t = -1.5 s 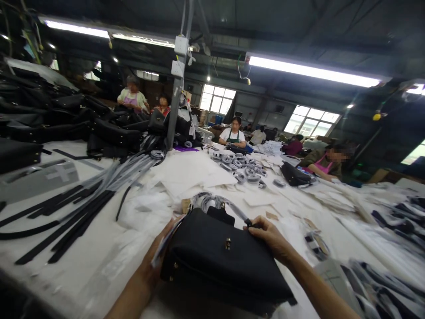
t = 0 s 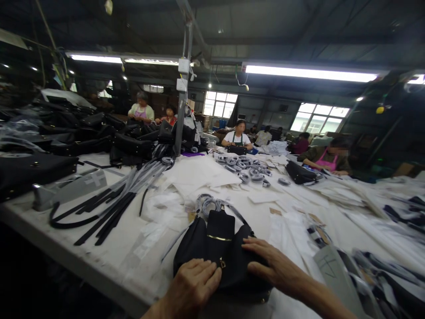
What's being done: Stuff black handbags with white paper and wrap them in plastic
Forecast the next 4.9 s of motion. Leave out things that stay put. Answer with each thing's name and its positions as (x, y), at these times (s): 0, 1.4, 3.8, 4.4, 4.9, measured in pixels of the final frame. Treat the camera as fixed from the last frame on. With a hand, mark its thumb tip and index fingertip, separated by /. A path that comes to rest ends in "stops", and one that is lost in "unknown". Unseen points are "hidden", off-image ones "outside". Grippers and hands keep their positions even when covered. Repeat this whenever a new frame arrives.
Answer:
white tapered paper sheet: hidden hidden (224, 222) (224, 240) (223, 243)
left hand: (214, 282)/(224, 272) (192, 270)/(209, 251) unknown
right hand: (247, 265)/(242, 245) (227, 290)/(225, 250) (252, 216)/(251, 222) (229, 255)/(224, 258) (217, 266)/(212, 262)

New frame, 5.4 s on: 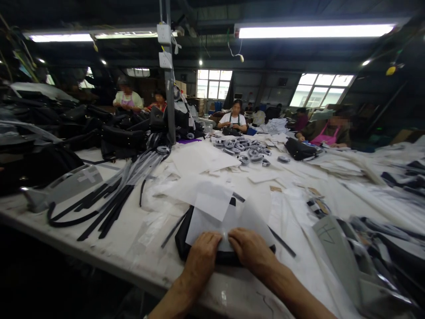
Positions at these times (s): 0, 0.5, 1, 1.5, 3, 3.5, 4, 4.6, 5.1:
black handbag with gold clasp: (224, 237) (224, 237) (224, 237) (224, 237) (224, 237) (224, 237) (224, 237) (235, 253) (234, 251)
white tapered paper sheet: (227, 225) (232, 226) (232, 227) (230, 228) (222, 224) (228, 241) (239, 240) (236, 244) (234, 248)
white rectangular paper sheet: (201, 195) (201, 195) (201, 195) (201, 195) (212, 171) (207, 179) stops
left hand: (215, 243)/(223, 239) (216, 245)/(227, 240) (213, 247)/(225, 239) (215, 246)/(224, 239) (228, 254)/(231, 238) (237, 275)/(242, 259) (226, 256)/(229, 246) (225, 236)/(229, 233) (228, 230)/(223, 228)
right hand: (230, 240)/(225, 241) (229, 241)/(222, 241) (229, 242)/(221, 235) (231, 242)/(225, 242) (226, 177)/(226, 179) (234, 243)/(229, 224) (229, 254)/(227, 233) (233, 224)/(229, 226) (233, 227)/(236, 234)

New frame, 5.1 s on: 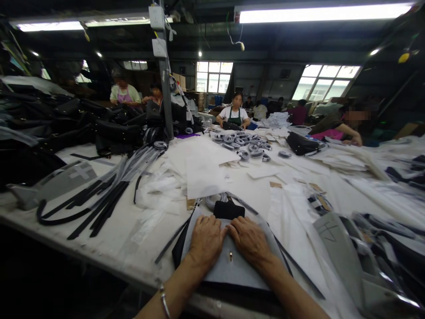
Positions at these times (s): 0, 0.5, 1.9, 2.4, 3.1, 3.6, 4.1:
black handbag with gold clasp: (230, 250) (229, 253) (234, 263) stops
left hand: (225, 228)/(220, 225) (222, 223)/(218, 222) (220, 230)/(228, 241) (221, 272)/(239, 264) (232, 287)/(238, 265) (230, 287)/(235, 267) (227, 283)/(239, 267)
right hand: (230, 224)/(233, 231) (234, 214)/(237, 218) (225, 236)/(231, 243) (227, 238)/(232, 242) (235, 258)/(230, 263) (234, 257)/(233, 264) (232, 252)/(232, 254)

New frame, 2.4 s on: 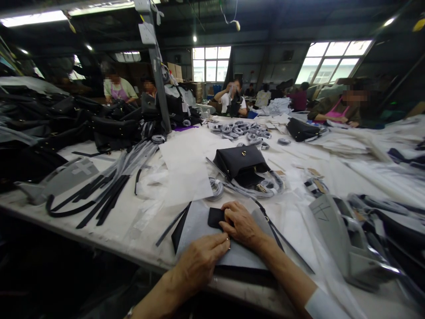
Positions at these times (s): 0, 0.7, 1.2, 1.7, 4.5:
left hand: (216, 251)/(233, 244) (226, 263)/(232, 244) (224, 263)/(228, 246) (222, 259)/(232, 245) (226, 264)/(238, 254)
right hand: (223, 222)/(227, 225) (229, 238)/(224, 243) (228, 238)/(228, 244) (227, 234)/(228, 236) (259, 181)/(250, 176)

